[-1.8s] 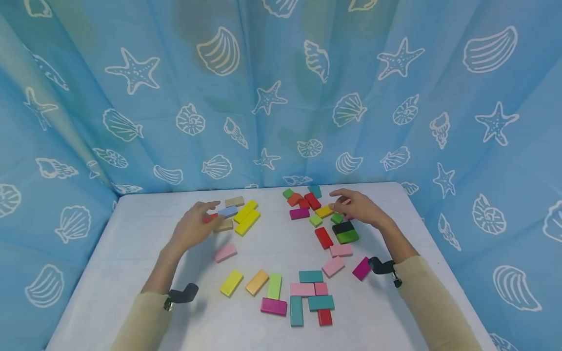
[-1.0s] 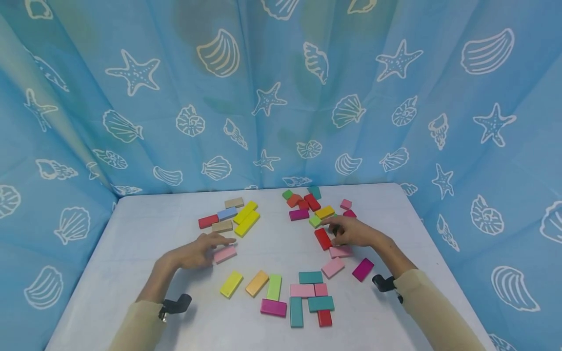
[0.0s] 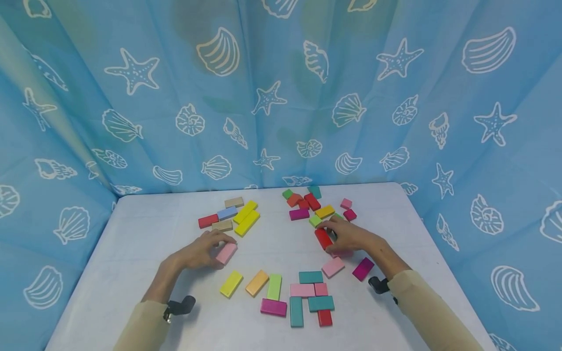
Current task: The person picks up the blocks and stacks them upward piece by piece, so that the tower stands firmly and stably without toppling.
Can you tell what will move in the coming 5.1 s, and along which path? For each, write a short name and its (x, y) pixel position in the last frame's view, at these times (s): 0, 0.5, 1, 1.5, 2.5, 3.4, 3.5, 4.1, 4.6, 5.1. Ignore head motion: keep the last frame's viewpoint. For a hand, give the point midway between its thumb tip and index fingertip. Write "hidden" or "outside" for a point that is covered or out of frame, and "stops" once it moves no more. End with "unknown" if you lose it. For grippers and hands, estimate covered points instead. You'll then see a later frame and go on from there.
pink rectangular block: (227, 253) (243, 241) (271, 240) (276, 243) stops
red rectangular block: (324, 238) (315, 236) (293, 240) (290, 241) stops
left hand: (238, 250) (253, 240) (279, 238) (280, 241) (282, 242) (281, 243) (281, 243) (275, 238) (237, 218) (232, 222)
right hand: (325, 238) (317, 235) (296, 239) (295, 241) (293, 243) (292, 243) (292, 243) (297, 231) (307, 214) (303, 211)

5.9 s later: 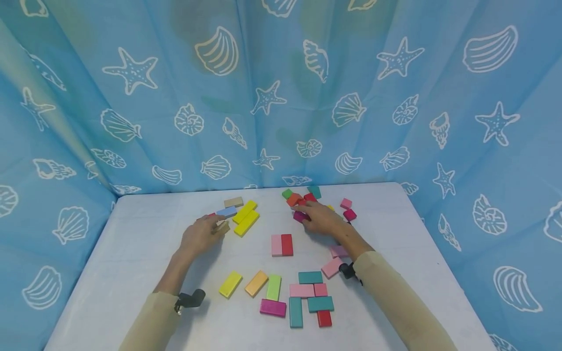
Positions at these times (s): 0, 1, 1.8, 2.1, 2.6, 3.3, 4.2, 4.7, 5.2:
tan wooden block: (222, 229) (253, 243) (264, 246) stops
magenta rectangular block: (300, 216) (303, 238) (297, 244) stops
left hand: (232, 223) (257, 232) (268, 236) (270, 236) (271, 236) (271, 236) (271, 238) stops
right hand: (301, 216) (306, 230) (302, 236) (301, 235) (301, 236) (299, 235) (314, 215) (328, 211) (322, 210)

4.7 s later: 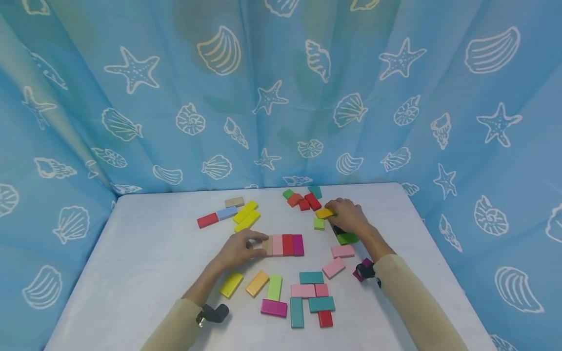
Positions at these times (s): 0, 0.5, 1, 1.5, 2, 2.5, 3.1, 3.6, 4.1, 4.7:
golden yellow rectangular block: (325, 213) (320, 211) (292, 222) (282, 228) (275, 231) stops
right hand: (329, 211) (323, 211) (297, 224) (288, 228) (283, 227) (282, 226) (282, 226) (281, 227) (284, 226) (330, 238)

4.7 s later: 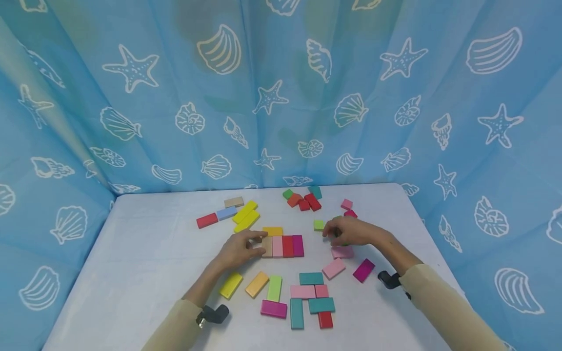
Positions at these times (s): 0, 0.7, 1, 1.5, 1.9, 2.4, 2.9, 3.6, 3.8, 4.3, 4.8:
pink rectangular block: (342, 252) (339, 252) (338, 250) (323, 236) (301, 224) (292, 228) stops
right hand: (330, 239) (339, 251) (336, 248) (321, 231) (300, 218) (291, 223) (291, 226) (291, 226) (294, 222) (324, 245) (333, 266)

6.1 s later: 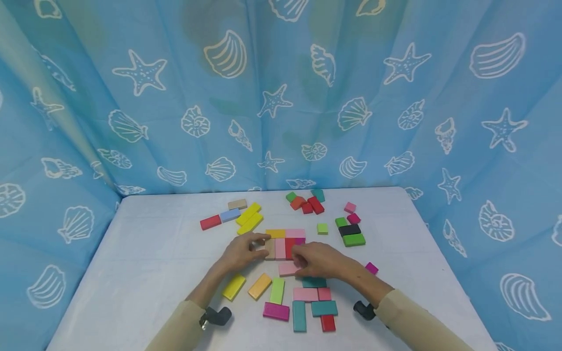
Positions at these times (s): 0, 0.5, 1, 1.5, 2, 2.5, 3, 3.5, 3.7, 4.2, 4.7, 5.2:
pink rectangular block: (289, 268) (283, 267) (278, 265) stops
teal rectangular block: (314, 283) (314, 283) (314, 283) (314, 283) (314, 283) (313, 281) (301, 272) (297, 265) stops
right hand: (299, 268) (294, 269) (289, 268) (287, 268) (292, 264) (325, 274) (315, 267) (312, 261) stops

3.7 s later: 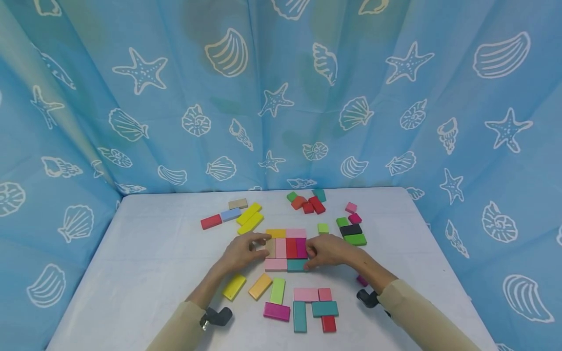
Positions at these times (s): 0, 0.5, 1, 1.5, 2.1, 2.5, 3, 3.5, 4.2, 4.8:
right hand: (312, 260) (313, 261) (310, 263) (312, 261) (319, 240) (327, 232) (334, 223) (340, 223) (339, 223) (354, 239)

